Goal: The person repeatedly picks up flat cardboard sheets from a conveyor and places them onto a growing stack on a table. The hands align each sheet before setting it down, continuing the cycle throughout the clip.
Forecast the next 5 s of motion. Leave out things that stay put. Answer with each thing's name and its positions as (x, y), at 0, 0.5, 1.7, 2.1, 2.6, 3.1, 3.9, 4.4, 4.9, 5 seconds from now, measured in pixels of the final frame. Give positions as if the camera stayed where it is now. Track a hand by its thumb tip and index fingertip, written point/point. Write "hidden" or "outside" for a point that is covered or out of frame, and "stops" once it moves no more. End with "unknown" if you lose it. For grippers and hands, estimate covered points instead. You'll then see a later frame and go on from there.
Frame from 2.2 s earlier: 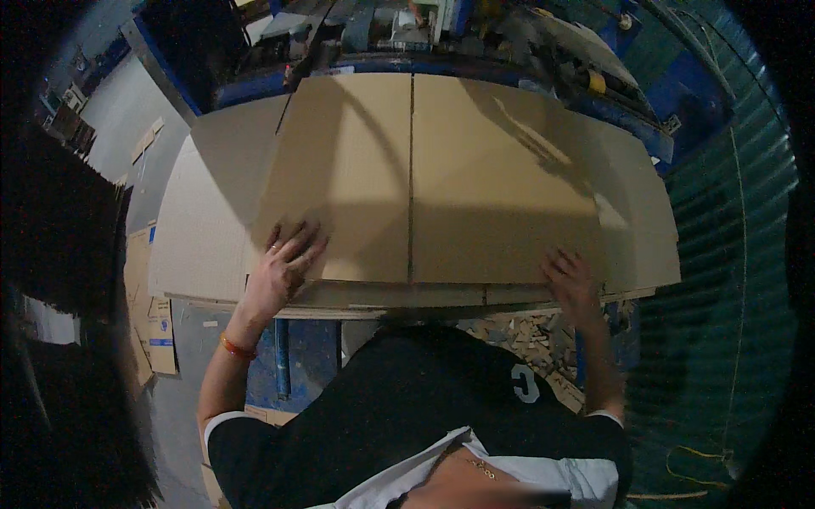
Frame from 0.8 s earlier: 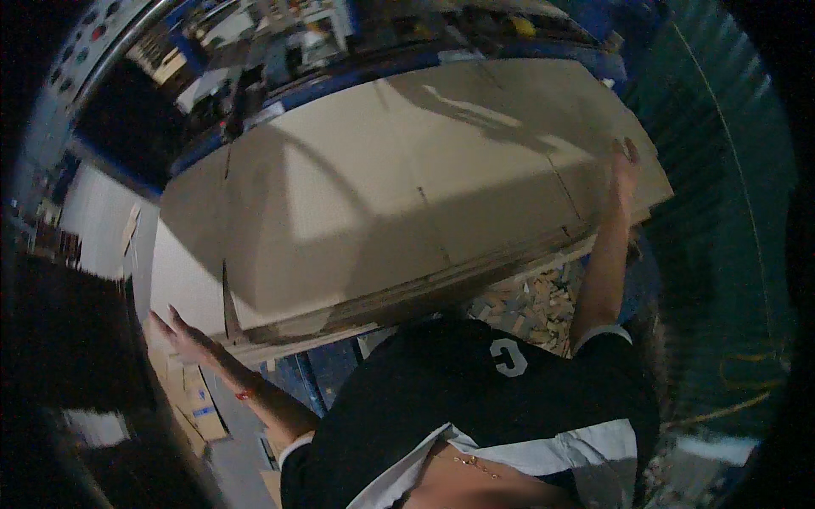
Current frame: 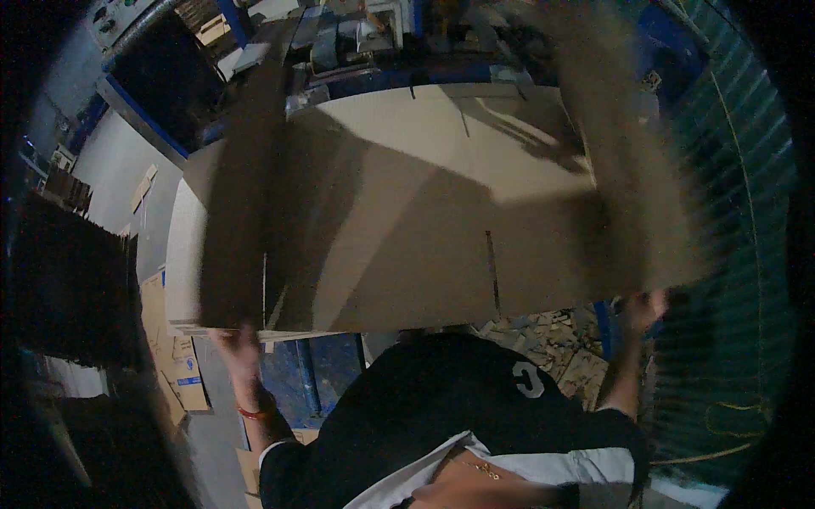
brown cardboard sheet: (427, 210) (424, 185) (341, 24) hidden hidden hidden hidden hidden hidden hidden
brown cardboard sheet: hidden hidden (442, 184) (428, 188) (424, 217) (427, 192) (427, 189) (411, 162) (384, 69) (367, 58)
left hand: (239, 313)/(233, 291) (331, 280)/(346, 249) (198, 291)/(177, 292) (159, 266)/(147, 259) (304, 324)/(314, 298) (296, 290)/(307, 257) (287, 170)/(271, 161) (340, 274)/(326, 220) (342, 131)/(313, 91) (313, 160)/(264, 135)
right hand: (636, 267)/(645, 257) (530, 275)/(518, 250) (636, 220)/(653, 219) (676, 199)/(680, 190) (535, 301)/(521, 293) (571, 222)/(569, 201) (570, 148)/(573, 147) (562, 250)/(562, 201) (551, 134)/(554, 114) (583, 163)/(588, 144)

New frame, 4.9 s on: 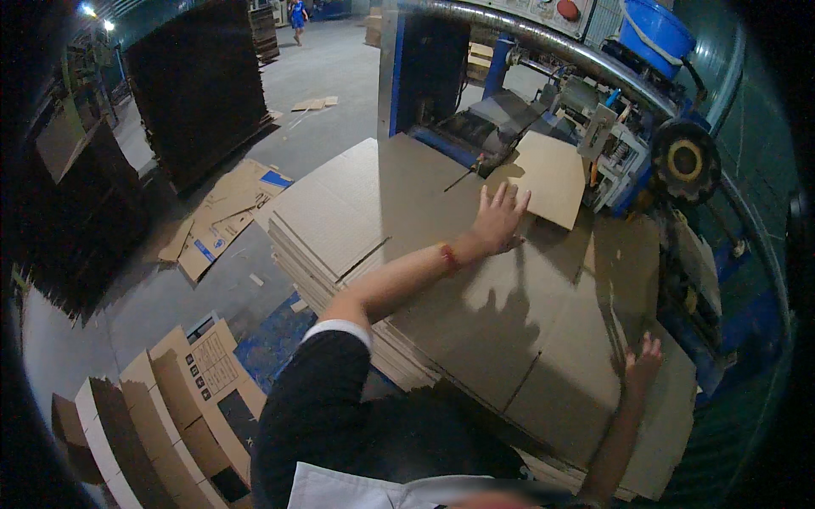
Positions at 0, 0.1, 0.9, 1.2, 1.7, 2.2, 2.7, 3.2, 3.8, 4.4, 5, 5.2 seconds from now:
brown cardboard sheet: (579, 223) (577, 205) hidden hidden hidden hidden hidden hidden hidden hidden hidden hidden
brown cardboard sheet: (497, 305) (497, 305) (512, 305) (549, 330) (548, 336) (558, 260) (572, 184) hidden hidden hidden hidden hidden
brown cardboard sheet: hidden hidden hidden hidden hidden (507, 301) (507, 301) (537, 316) (575, 350) (547, 334) (531, 319) (529, 319)
left hand: (513, 233)/(523, 190) (483, 235)/(475, 187) (300, 175)/(280, 157) (321, 179)/(325, 167) (412, 330)/(442, 324) (468, 264)/(492, 237) (449, 233)/(437, 189) (315, 232)/(297, 213) (320, 199)/(321, 183) (408, 331)/(438, 324) (436, 223)/(431, 201) (434, 226)/(430, 200)
right hand: (630, 354)/(643, 341) (633, 390)/(647, 380) (642, 463)/(655, 468) (676, 468)/(688, 463) (545, 456)/(544, 443) (585, 377)/(602, 349) (618, 395)/(637, 379) (615, 463)/(625, 463) (675, 466)/(687, 466) (531, 442)/(531, 426) (644, 375)/(632, 381) (634, 371)/(632, 378)

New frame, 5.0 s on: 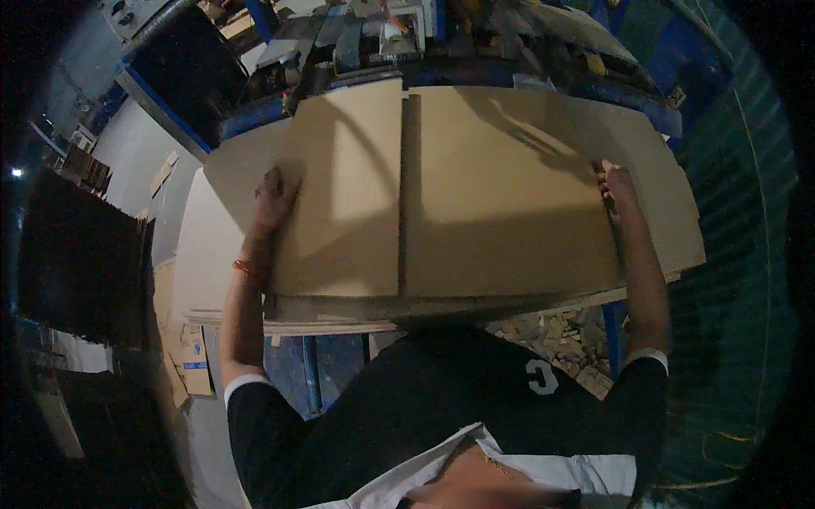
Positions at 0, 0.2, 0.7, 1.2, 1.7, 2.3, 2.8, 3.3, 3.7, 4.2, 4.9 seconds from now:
brown cardboard sheet: (436, 193) (435, 193) (429, 184) (430, 125) (392, 38) hidden hidden hidden hidden hidden hidden
brown cardboard sheet: hidden hidden hidden (425, 203) (425, 203) (423, 194) (437, 224) (424, 203) (429, 129) (483, 181) (476, 180)
left hand: (292, 185)/(277, 171) (296, 187)/(278, 170) (345, 281)/(322, 217) (355, 197)/(340, 152) (235, 249)/(200, 258) (167, 298)/(158, 294) (223, 298)/(216, 285) (326, 280)/(336, 252) (330, 211)/(335, 171) (349, 308)/(359, 278) (364, 162)/(374, 167)
right hand: (602, 156)/(595, 168) (588, 159)/(592, 166) (582, 246)/(589, 209) (556, 197)/(559, 165) (632, 232)/(642, 219) (684, 240)/(686, 236) (633, 285)/(644, 267) (552, 291)/(547, 258) (541, 211)/(535, 180) (556, 231)/(553, 206) (574, 144)/(571, 156)

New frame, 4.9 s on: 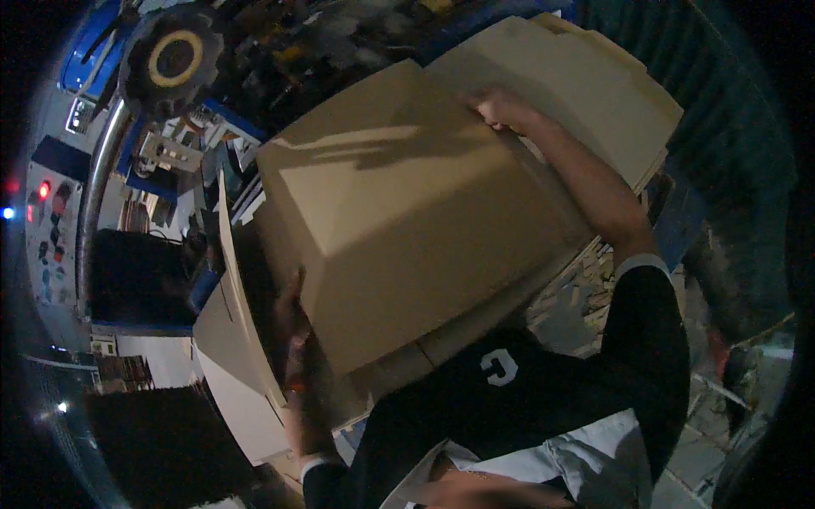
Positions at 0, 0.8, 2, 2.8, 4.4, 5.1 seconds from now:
brown cardboard sheet: (382, 229) (394, 233) (313, 280) (214, 176) hidden hidden
brown cardboard sheet: (376, 305) (376, 305) (376, 305) (376, 305) (364, 287) (307, 182)
left hand: (293, 275)/(307, 267) (309, 297)/(316, 288) (323, 362)/(312, 334) (263, 384)/(246, 404) (347, 392)/(346, 365) (273, 266)/(248, 249)
right hand: (464, 103)/(471, 115) (455, 103)/(457, 116) (529, 229)/(505, 170) (585, 136)/(586, 108) (534, 294)/(521, 290) (423, 155)/(411, 128)

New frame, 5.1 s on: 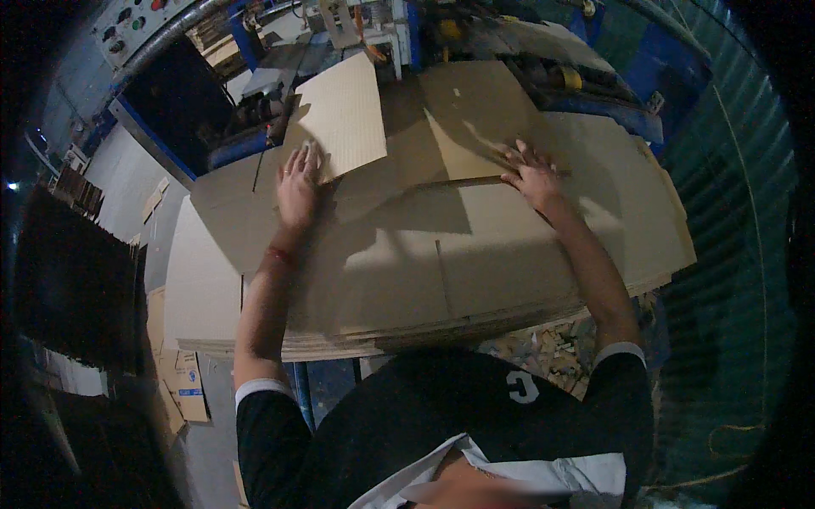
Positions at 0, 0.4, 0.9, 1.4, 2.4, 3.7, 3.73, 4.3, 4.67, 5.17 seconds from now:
brown cardboard sheet: (414, 130) (401, 95) (401, 95) hidden hidden hidden hidden hidden hidden hidden
brown cardboard sheet: (420, 242) (420, 242) (392, 229) (375, 237) (410, 220) (421, 216) (422, 216) (413, 173) (398, 100) (398, 100)
left hand: (326, 175)/(318, 145) (284, 198)/(252, 177) (218, 300)/(192, 314) (173, 302)/(174, 294) (306, 311)/(316, 280) (291, 211)/(278, 193) (300, 227)/(286, 200) (327, 267)/(309, 222) (323, 139)/(300, 101) unknown
right hand: (506, 176)/(509, 151) (535, 190)/(541, 170) (634, 249)/(649, 249) (698, 210)/(703, 199) (548, 242)/(547, 219) (575, 187)/(579, 171) (578, 199)/(579, 178) (543, 248)/(542, 208) (525, 123)/(528, 95) (526, 353)/(461, 318)

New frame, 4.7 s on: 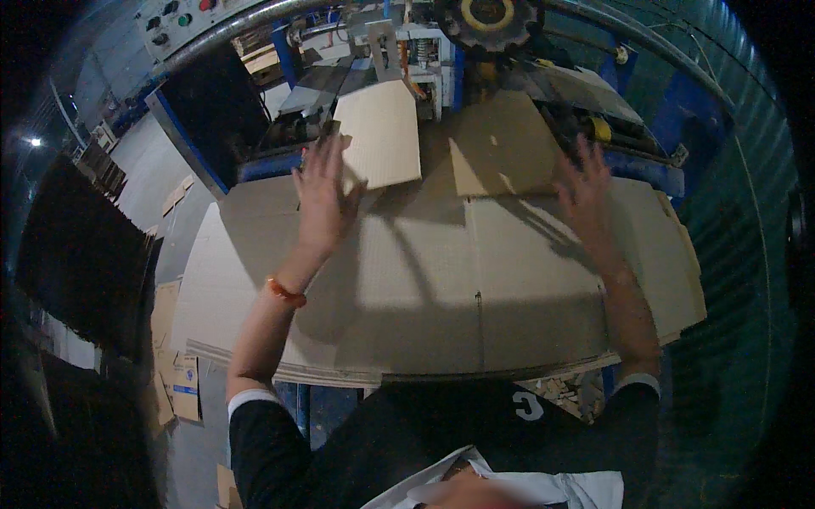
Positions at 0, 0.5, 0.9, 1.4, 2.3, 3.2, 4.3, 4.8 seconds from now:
brown cardboard sheet: (439, 274) (439, 274) (439, 274) (439, 274) (439, 274) (439, 274) (464, 248) (441, 278)
right hand: (558, 180)/(563, 152) (545, 418)/(501, 395) (516, 294)/(489, 241) (519, 273)/(501, 211) (533, 310)/(524, 237) unknown

